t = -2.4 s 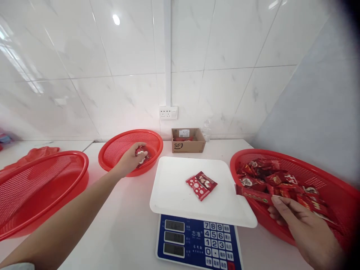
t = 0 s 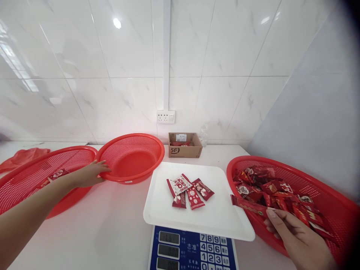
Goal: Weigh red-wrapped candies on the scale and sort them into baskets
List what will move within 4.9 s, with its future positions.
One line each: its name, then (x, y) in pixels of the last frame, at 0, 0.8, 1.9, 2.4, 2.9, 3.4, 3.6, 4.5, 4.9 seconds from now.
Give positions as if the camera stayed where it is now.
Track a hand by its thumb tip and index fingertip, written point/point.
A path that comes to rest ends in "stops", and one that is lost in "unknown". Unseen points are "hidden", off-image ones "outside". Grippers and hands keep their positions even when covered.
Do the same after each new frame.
white packet with red characters: (179, 184) (179, 184) (176, 179) (162, 167) (150, 157) stops
dark red candy packet: (179, 200) (179, 200) (179, 200) (179, 200) (177, 192) (152, 170) (146, 164) stops
red packet with white dots: (195, 198) (195, 198) (195, 198) (195, 198) (195, 198) (195, 198) (195, 198) (188, 181) (183, 178)
red plastic basket: (130, 157) (137, 153) stops
left hand: (104, 176)/(112, 172) (164, 182)/(169, 171) (175, 180)/(176, 170) (166, 167)/(163, 154) (181, 195)/(177, 188) (160, 158)/(158, 148) (182, 196)/(196, 193) (188, 174)/(197, 179) (187, 175)/(187, 181)

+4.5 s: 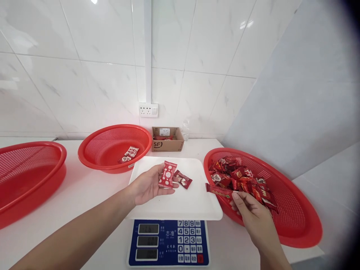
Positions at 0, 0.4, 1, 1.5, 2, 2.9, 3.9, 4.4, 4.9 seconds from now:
long red stick candy packet: (221, 192) (221, 192) (221, 192) (222, 192) (221, 192) (175, 202) (172, 194) (171, 192) (164, 192)
red packet with white dots: (168, 174) (163, 171) (106, 152) stops
dark red candy packet: (182, 179) (182, 179) (182, 179) (182, 174) (150, 163) (105, 146) stops
left hand: (167, 167)/(176, 171) (166, 168)/(166, 174) (170, 168)/(175, 163) (177, 178)/(185, 175) (132, 141)/(128, 136) (141, 178)/(148, 176) (158, 192)/(160, 194) (162, 185)/(158, 197) (168, 188)/(162, 200)
right hand: (232, 192)/(231, 197) (233, 192)/(232, 198) (232, 192)/(231, 197) (233, 193)/(232, 198) (233, 193)/(231, 198) (186, 200)/(187, 213) (184, 190)/(184, 204) (180, 187)/(181, 204) (177, 189)/(175, 203)

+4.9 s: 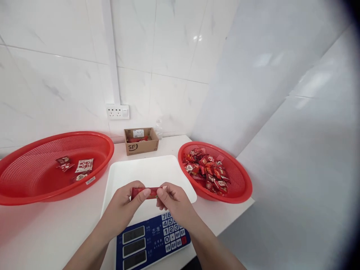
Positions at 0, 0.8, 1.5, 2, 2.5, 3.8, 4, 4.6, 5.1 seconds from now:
long red stick candy packet: (146, 193) (147, 191) (149, 191) (144, 193) (143, 191) (137, 192) (136, 193) (135, 194) (140, 189)
left hand: (150, 188)/(145, 201) (144, 188)/(143, 189) (146, 189)/(142, 185) (143, 186)/(140, 187) (147, 188)/(150, 196) (146, 186)/(137, 203) (146, 186)/(140, 202) (145, 189)/(142, 203) (138, 183)/(138, 195)
right hand: (158, 186)/(157, 200) (153, 193)/(149, 185) (155, 193)/(151, 187) (153, 192)/(150, 187) (155, 191)/(150, 189) (143, 200)/(142, 191) (143, 199)/(143, 201) (142, 202)/(142, 205) (148, 194)/(151, 202)

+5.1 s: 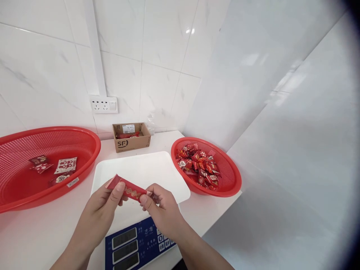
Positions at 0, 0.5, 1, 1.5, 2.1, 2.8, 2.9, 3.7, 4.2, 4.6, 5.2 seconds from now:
long red stick candy packet: (130, 191) (134, 188) (131, 193) (137, 182) (137, 182) (137, 182) (137, 182) (137, 182) (137, 182) (137, 182) hidden
red and gold square packet: hidden hidden hidden hidden hidden hidden hidden hidden hidden (186, 164) (127, 182)
shiny red snack packet: hidden hidden hidden hidden hidden hidden hidden hidden hidden (190, 153) (152, 166)
right hand: (139, 196)/(143, 204) (143, 191)/(149, 199) (139, 198)/(144, 204) (162, 177)/(161, 166) (183, 174)/(182, 172) (188, 175)/(179, 169) (186, 174)/(181, 169) (182, 175)/(178, 167) (199, 174)/(197, 169) (184, 164)/(184, 152) (148, 170)/(147, 165)

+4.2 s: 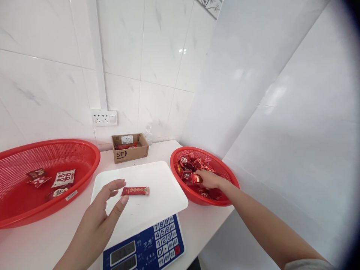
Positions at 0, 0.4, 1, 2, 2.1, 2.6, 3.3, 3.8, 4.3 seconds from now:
red and gold square packet: hidden (183, 173) (126, 192) (139, 197) (136, 197) (135, 189) (132, 188) (131, 185) (131, 184)
shiny red snack packet: hidden (187, 162) (150, 175) (146, 180) (144, 179) (150, 193) (148, 195) (149, 197) (150, 198)
left hand: (125, 195)/(124, 184) (133, 200)/(133, 187) (121, 186)/(126, 176) (134, 195)/(135, 199) (131, 193)/(131, 202) (131, 193)/(131, 203) (135, 196)/(139, 196) (133, 194)/(134, 203) (136, 196)/(132, 207)
right hand: (197, 183)/(194, 178) (181, 173)/(181, 162) (147, 179)/(146, 175) (143, 187)/(143, 192) (140, 191)/(139, 190) (135, 191)/(133, 190) (135, 193)/(134, 197) (134, 196)/(134, 200) (135, 195)/(136, 204)

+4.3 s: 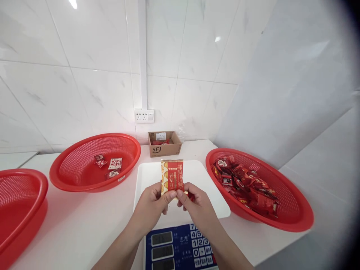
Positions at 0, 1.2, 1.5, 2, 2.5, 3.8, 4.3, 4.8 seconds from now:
red and gold square packet: (172, 178) (167, 196) (163, 192) (166, 189) (169, 186) (174, 180) stops
shiny red snack packet: (190, 195) (183, 175) (189, 175) (186, 175) (185, 175) (173, 191) (173, 195) (171, 194)
left hand: (179, 190)/(173, 199) (163, 201)/(168, 197) (165, 199)/(171, 197) (169, 200)/(171, 186) (172, 202)/(174, 185) (172, 187)/(176, 186) stops
right hand: (176, 188)/(176, 197) (184, 186)/(178, 180) (190, 187)/(185, 180) (188, 186)/(182, 180) (189, 187)/(180, 181) unknown

